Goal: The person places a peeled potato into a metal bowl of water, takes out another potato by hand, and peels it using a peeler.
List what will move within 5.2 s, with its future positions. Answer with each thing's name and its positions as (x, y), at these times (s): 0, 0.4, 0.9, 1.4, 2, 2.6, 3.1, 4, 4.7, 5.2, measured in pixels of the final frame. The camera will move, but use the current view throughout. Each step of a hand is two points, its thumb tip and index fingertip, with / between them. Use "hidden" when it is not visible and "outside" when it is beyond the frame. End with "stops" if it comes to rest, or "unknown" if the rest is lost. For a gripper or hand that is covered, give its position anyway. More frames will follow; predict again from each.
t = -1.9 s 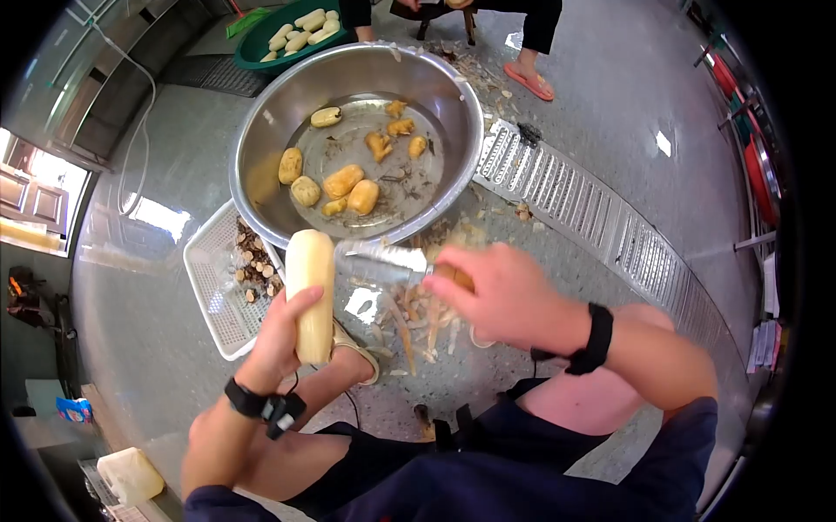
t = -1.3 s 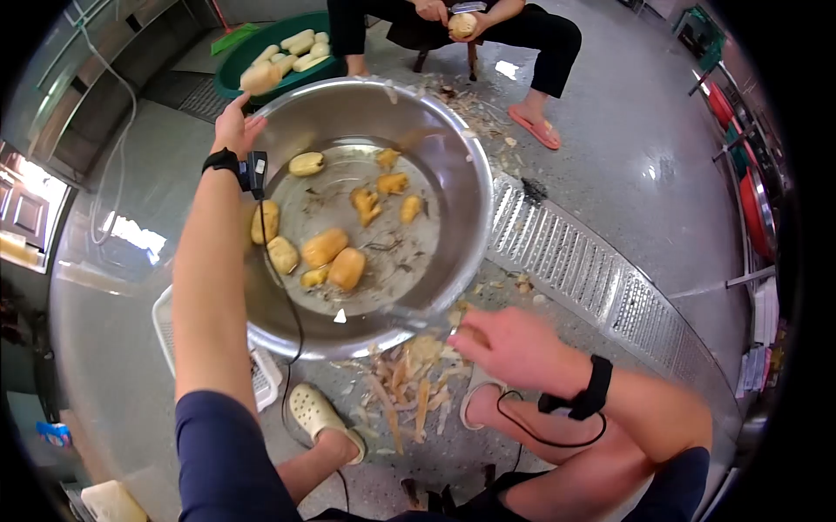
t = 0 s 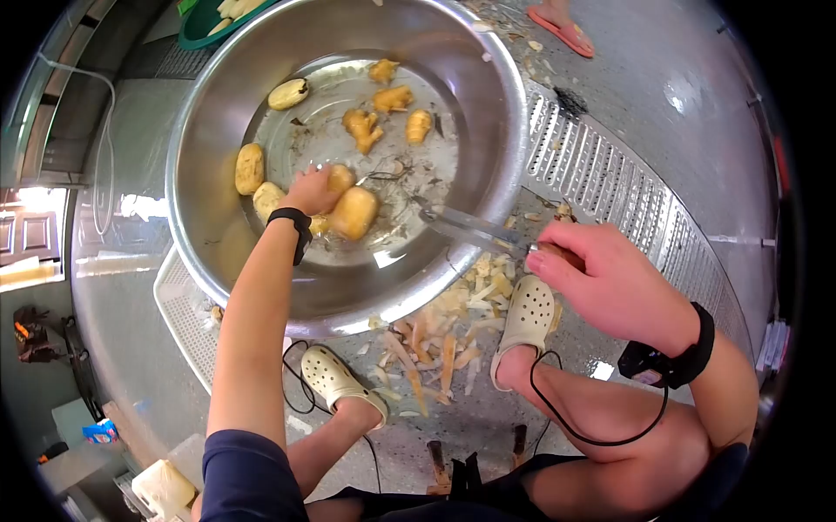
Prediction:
large oblong yellow potato: (333, 183) (334, 186) (353, 184) (360, 189) (293, 218) (355, 462) (370, 452) (351, 460) (362, 449) (366, 447)
metal peeler with wooden handle: (496, 236) (504, 238) (505, 241) (507, 248) (494, 309) outside (377, 495) (408, 456) (374, 465) (383, 448)
left hand: (338, 195)/(326, 170) (342, 200)/(313, 184) (359, 198)/(332, 177) (366, 209)/(338, 180) (299, 211)/(292, 213) (304, 469)/(368, 458) (320, 451)/(379, 445) (302, 469)/(360, 451) (321, 451)/(373, 444) (330, 449)/(381, 442)
right hand: (534, 259)/(551, 274) (541, 263)/(554, 273) (545, 267)/(556, 277) (543, 272)/(556, 280) (536, 342)/(553, 333) outside (404, 509)/(423, 495) (422, 459)/(429, 464) (407, 481)/(418, 466) (419, 462)/(422, 446)

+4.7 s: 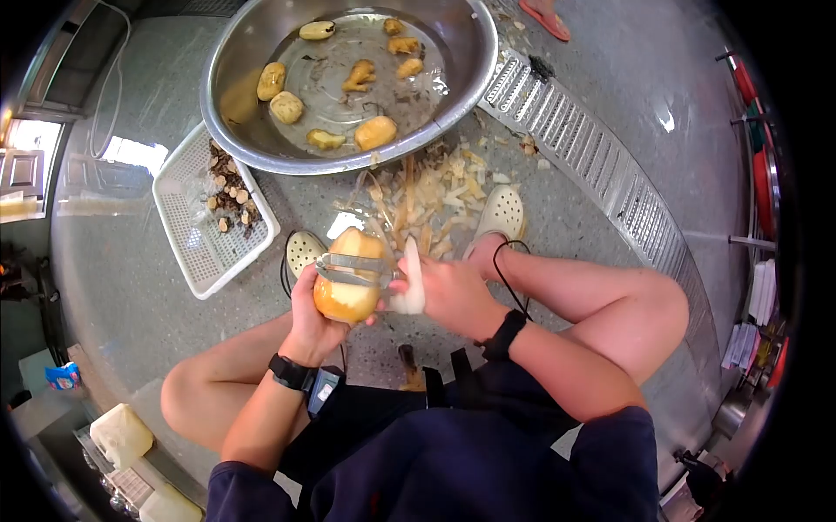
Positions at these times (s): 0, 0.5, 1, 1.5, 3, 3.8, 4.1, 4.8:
large oblong yellow potato: (350, 277) (352, 285) (352, 291) (475, 214) (438, 223) (369, 277) (359, 266) (358, 282)
metal peeler with wooden handle: (366, 270) (372, 271) (374, 264) (411, 248) (472, 159) (388, 230) (381, 248) (382, 254)
left hand: (315, 258)/(365, 253) (322, 267)/(370, 265) (326, 271)/(374, 275) (375, 267)/(394, 291) (448, 253)/(417, 186) (375, 282)/(364, 229) (365, 271)/(354, 229) (364, 285)/(362, 254)
right hand: (397, 290)/(407, 276) (405, 289)/(407, 273) (405, 284)/(409, 271) (423, 261)/(435, 267) (460, 203)/(477, 184) (416, 256)/(421, 233) (413, 272)/(424, 255) (412, 269)/(424, 256)

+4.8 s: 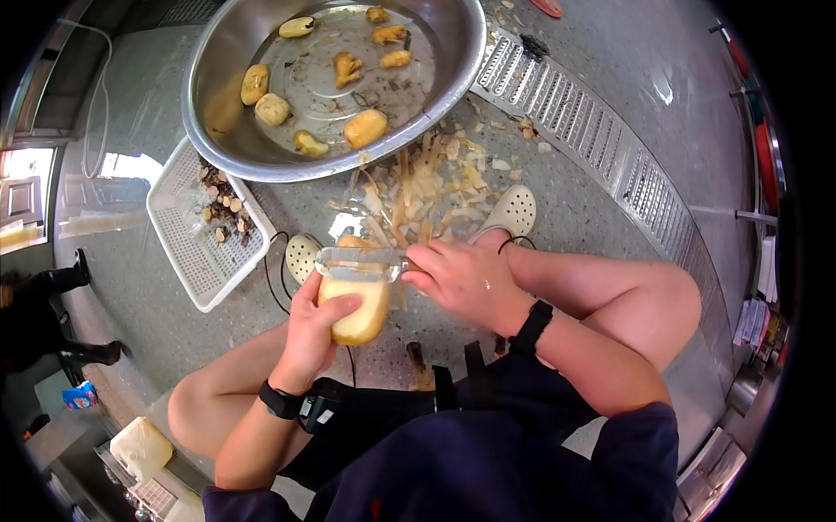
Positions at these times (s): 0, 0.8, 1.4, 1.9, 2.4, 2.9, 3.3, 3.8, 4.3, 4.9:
large oblong yellow potato: (354, 292) (368, 306) (373, 304) (358, 299) (349, 318) (362, 331) (342, 325) (340, 321) (363, 279) (355, 277)
metal peeler with wooden handle: (375, 265) (382, 260) (383, 258) (403, 232) (371, 309) (397, 227) (376, 324) (402, 223) (396, 236) (367, 288)
left hand: (357, 300)/(354, 265) (359, 304)/(352, 274) (368, 299)/(372, 277) (349, 310)/(351, 260) (321, 341)/(356, 277) (330, 346)/(370, 292) (305, 339)/(357, 286) (306, 341)/(355, 283) (348, 285)/(360, 252) (318, 257)/(362, 252)
right hand: (407, 279)/(419, 263) (407, 278)/(414, 263) (408, 275)/(422, 267) (424, 245)/(437, 248) (410, 314)/(426, 292) (431, 247)/(440, 240) (416, 319)/(421, 300) (433, 241)/(443, 241) (398, 283)/(404, 261) (397, 303)/(410, 283)

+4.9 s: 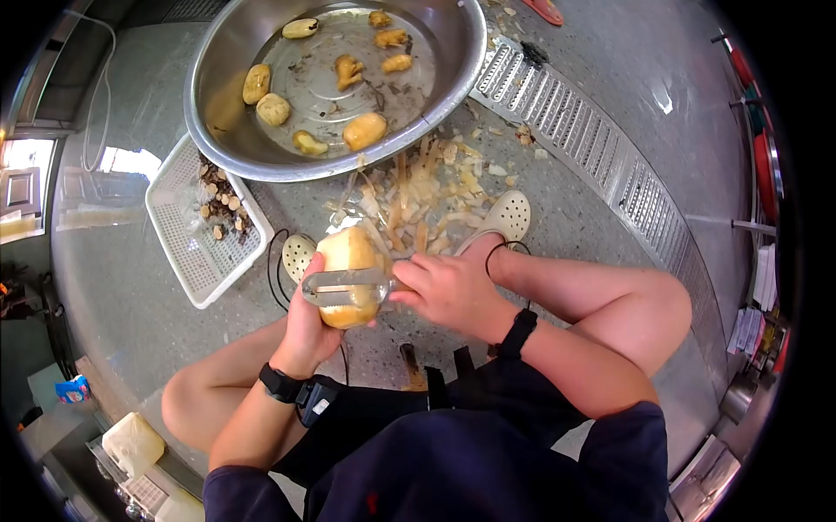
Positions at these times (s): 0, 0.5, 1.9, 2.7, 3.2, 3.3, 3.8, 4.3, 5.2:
large oblong yellow potato: (350, 277) (344, 288) (337, 276) (328, 277) (333, 279) (332, 280) (342, 297) (370, 302) (350, 301)
metal peeler with wooden handle: (362, 287) (394, 215) (343, 320) (338, 329) (346, 285) (355, 259) (425, 180) (397, 225) (419, 186)
left hand: (315, 255)/(358, 252) (301, 260)/(358, 259) (297, 266)/(349, 255) (303, 266)/(349, 254) (309, 267)/(352, 261) (310, 269)/(355, 266) (312, 278)/(369, 278) (339, 279)/(390, 270) (303, 267)/(375, 266)
right hand: (392, 303)/(404, 284) (416, 244)/(423, 241) (378, 322)/(395, 297) (374, 342)/(384, 312) (378, 304)/(394, 283) (384, 286)/(402, 268) (443, 206)/(461, 212) (388, 252)/(406, 230) (438, 213)/(458, 217)

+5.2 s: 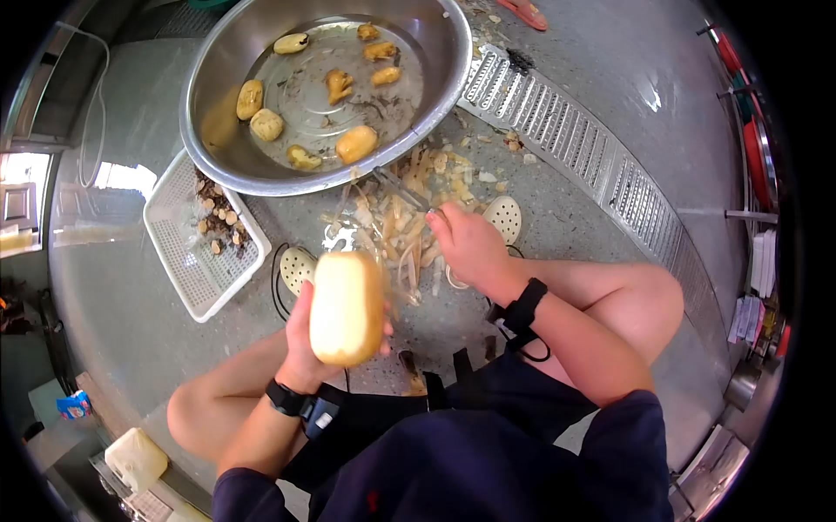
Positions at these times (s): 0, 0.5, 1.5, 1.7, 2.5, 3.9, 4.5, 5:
large oblong yellow potato: (347, 308) (335, 287) (333, 282) (332, 286) (331, 286) (333, 296) stops
metal peeler with wooden handle: (410, 196) (341, 325) (343, 310) (344, 325) (349, 294) (338, 334) (349, 276) (368, 237)
left hand: (301, 277)/(370, 274) (284, 266)/(345, 254) (285, 263)/(343, 253) (288, 265)/(345, 255) (271, 267)/(332, 255) (282, 270)/(347, 262) (300, 274)/(353, 273) (286, 265)/(343, 255)
right hand: (429, 221)/(449, 224) (377, 337)/(394, 313) (380, 327)/(394, 305) (379, 337)/(394, 313) (385, 312)/(405, 296) (378, 341)/(396, 317) (380, 286)/(402, 271) (380, 267)/(396, 256)

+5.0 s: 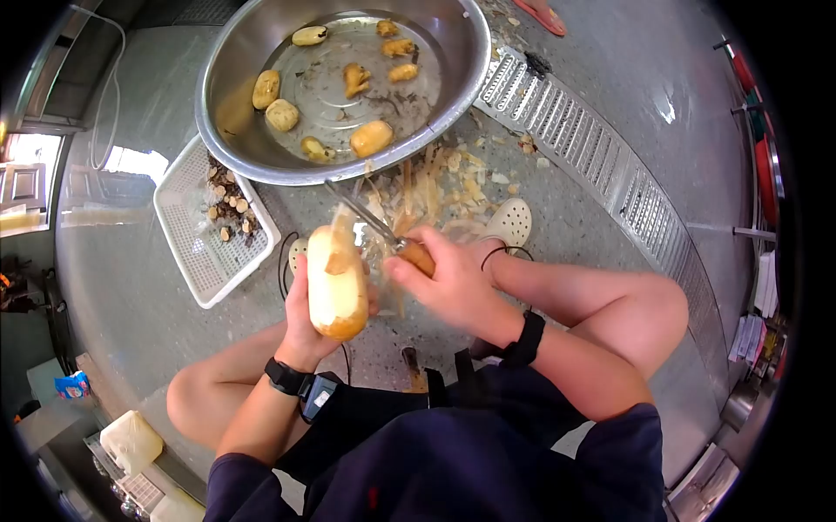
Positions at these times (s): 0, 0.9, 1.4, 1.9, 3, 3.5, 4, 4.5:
large oblong yellow potato: (337, 283) (359, 295) (342, 283) (341, 278) (368, 295) (360, 277) stops
metal peeler with wooden handle: (380, 228) (385, 224) (344, 324) (343, 315) (390, 248) (385, 244) (403, 231) (375, 259)
left hand: (296, 253)/(354, 246) (321, 254)/(379, 264) (303, 247)/(357, 246) (297, 247)/(350, 241) (376, 306)/(369, 250) (388, 304)/(352, 246) (377, 303)/(347, 256) (374, 305)/(346, 262)
right hand: (391, 259)/(407, 249) (391, 257)/(407, 253) (381, 335)/(396, 309) (378, 317)/(398, 294) (394, 271)/(395, 256) (397, 276)/(409, 268) (417, 252)/(430, 245) (400, 278)/(418, 269)

